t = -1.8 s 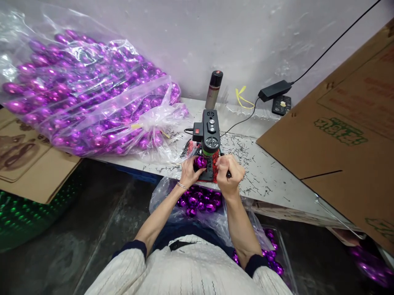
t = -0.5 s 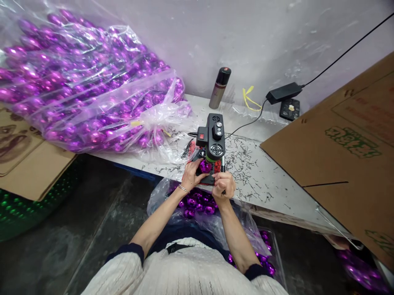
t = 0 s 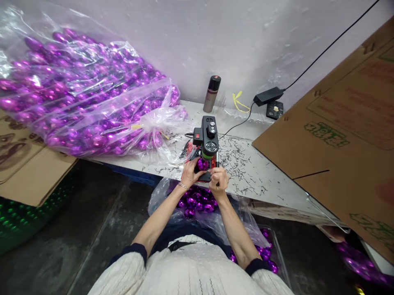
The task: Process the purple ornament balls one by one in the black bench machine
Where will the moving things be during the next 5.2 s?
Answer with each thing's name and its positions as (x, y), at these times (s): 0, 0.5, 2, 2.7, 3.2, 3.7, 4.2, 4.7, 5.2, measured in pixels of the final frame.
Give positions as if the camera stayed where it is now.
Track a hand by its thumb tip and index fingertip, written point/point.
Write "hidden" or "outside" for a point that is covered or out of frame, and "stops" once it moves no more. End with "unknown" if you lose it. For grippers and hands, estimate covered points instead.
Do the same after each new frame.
black machine lever handle: (218, 184) (226, 175) (224, 180) (225, 177) (229, 172) (227, 175) (224, 179) (222, 182) (221, 183)
purple ornament ball: hidden hidden (181, 139) (179, 139) (191, 163) (201, 163) stops
left hand: (206, 170)/(200, 157) (204, 204)/(206, 191) (183, 134)/(178, 133) (183, 137)/(180, 134) (194, 164)/(190, 158) (204, 170)/(200, 158) (208, 170)/(202, 157) stops
right hand: (216, 175)/(211, 179) (222, 162)/(216, 170) (219, 168)/(215, 177) (220, 165)/(214, 173) (222, 159)/(217, 169) (221, 162)/(215, 169) (218, 168)/(213, 174) (217, 172)/(213, 178) (218, 176)/(212, 179)

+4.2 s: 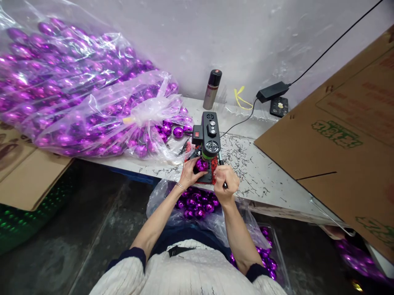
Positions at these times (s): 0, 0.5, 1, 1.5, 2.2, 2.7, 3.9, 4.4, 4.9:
black machine lever handle: (225, 184) (222, 187) (221, 188) (216, 187) (227, 180) (224, 184) (224, 182) (224, 183) (223, 185)
purple ornament ball: (178, 133) (178, 133) (178, 133) (178, 133) (178, 133) (177, 132) (201, 164) stops
left hand: (207, 172)/(201, 158) (208, 173)/(202, 159) (208, 173)/(202, 159) (207, 172)/(202, 159) (205, 211)/(202, 193) (182, 134)/(177, 128) (203, 170)/(198, 158) (206, 172)/(202, 158) (205, 173)/(200, 159)
right hand: (218, 172)/(213, 179) (217, 177)/(213, 182) (218, 180)/(212, 183) (215, 180)/(210, 184) (222, 168)/(215, 176) (220, 170)/(214, 179) (219, 170)/(212, 177) (219, 171)/(212, 177) (217, 173)/(212, 180)

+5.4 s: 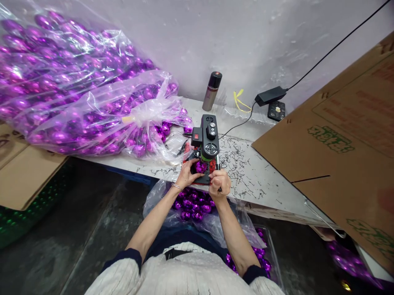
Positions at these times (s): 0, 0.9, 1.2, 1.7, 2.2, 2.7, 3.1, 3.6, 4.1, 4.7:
black machine lever handle: (219, 188) (217, 188) (229, 178) (224, 185) (223, 185) (225, 183) (230, 176) (228, 180) (227, 183) (219, 189)
purple ornament ball: hidden hidden hidden hidden hidden (173, 142) (193, 163) (197, 166) stops
left hand: (203, 174)/(199, 160) (203, 174)/(198, 160) (203, 175)/(197, 161) (196, 204)/(199, 193) (168, 133)/(171, 131) (174, 141)/(173, 138) (197, 168)/(191, 156) (202, 172)/(195, 159) (204, 173)/(198, 159) (203, 174)/(198, 159)
right hand: (215, 180)/(211, 184) (214, 181)/(209, 184) (222, 166)/(217, 176) (218, 172)/(213, 180) (217, 172)/(212, 180) (220, 169)/(214, 178) (222, 162)/(219, 174) (221, 166)/(216, 175) (221, 168)/(214, 175) (215, 180)/(211, 184)

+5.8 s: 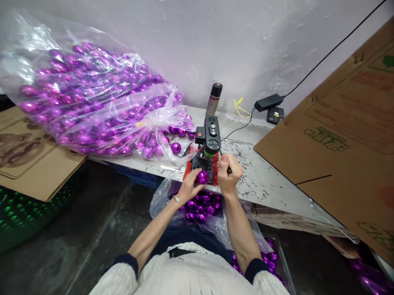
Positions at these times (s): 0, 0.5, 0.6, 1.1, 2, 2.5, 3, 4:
black machine lever handle: (229, 170) (225, 178) (225, 178) (227, 175) (228, 175) (224, 181) (222, 185) (229, 177)
purple ornament ball: (176, 148) (176, 148) (178, 148) (186, 145) (205, 164) stops
left hand: (205, 186)/(202, 170) (185, 155)/(188, 148) (184, 149)/(185, 146) (186, 142)/(187, 142) (207, 173)/(202, 160) stops
right hand: (223, 157)/(219, 168) (220, 165)/(215, 174) (220, 165)/(215, 173) (222, 162)/(217, 172) (222, 162)/(216, 169) (218, 170)/(214, 177) (217, 176)/(213, 181) (223, 164)/(217, 173)

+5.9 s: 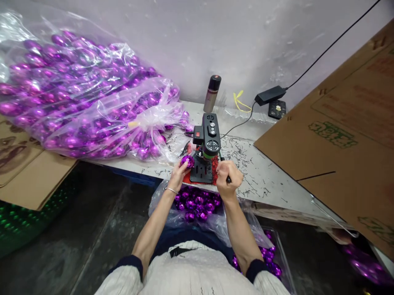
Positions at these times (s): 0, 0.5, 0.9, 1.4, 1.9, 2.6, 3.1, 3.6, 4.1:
black machine lever handle: (228, 179) (231, 176) (230, 177) (221, 185) (221, 187) (230, 179) (226, 181) (224, 185) (223, 183)
purple ornament ball: (187, 161) (201, 163) (204, 166) (204, 165) (204, 164) (203, 165) hidden hidden hidden
left hand: (187, 161)/(188, 157) (204, 169)/(197, 157) (206, 173)/(201, 160) (206, 173)/(201, 161) (206, 173)/(201, 161) (206, 172)/(201, 160) (201, 204)/(199, 190) (189, 133)/(186, 132) (185, 130)/(181, 129)
right hand: (222, 165)/(216, 174) (223, 162)/(218, 172) (222, 164)/(216, 172) (217, 176)/(212, 181) (217, 179)/(212, 182) (223, 167)/(216, 174) (220, 170)/(215, 179) (220, 172)/(214, 181) (218, 172)/(213, 180)

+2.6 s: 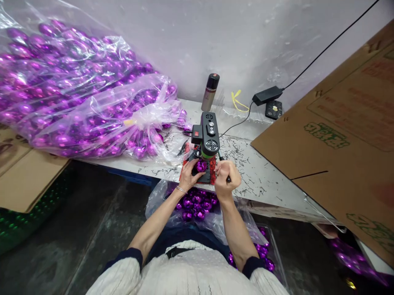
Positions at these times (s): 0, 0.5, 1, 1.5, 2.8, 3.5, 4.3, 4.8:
black machine lever handle: (228, 179) (224, 182) (223, 185) (221, 184) (226, 180) (219, 186) (228, 177) (223, 184)
purple ornament ball: (187, 129) (187, 129) (187, 129) (180, 131) (201, 165) (201, 165) (198, 179) hidden
left hand: (204, 172)/(198, 159) (199, 203)/(196, 190) (186, 133)/(184, 131) (183, 130)/(179, 128) (203, 171)/(198, 158) (204, 172)/(198, 159) (201, 186)/(196, 170) (187, 161)/(190, 154)
right hand: (221, 167)/(215, 175) (218, 170)/(213, 179) (218, 172)/(212, 181) (216, 172)/(211, 180) (220, 167)/(214, 174) (216, 179)/(211, 182) (222, 162)/(216, 172) (218, 171)/(213, 179)

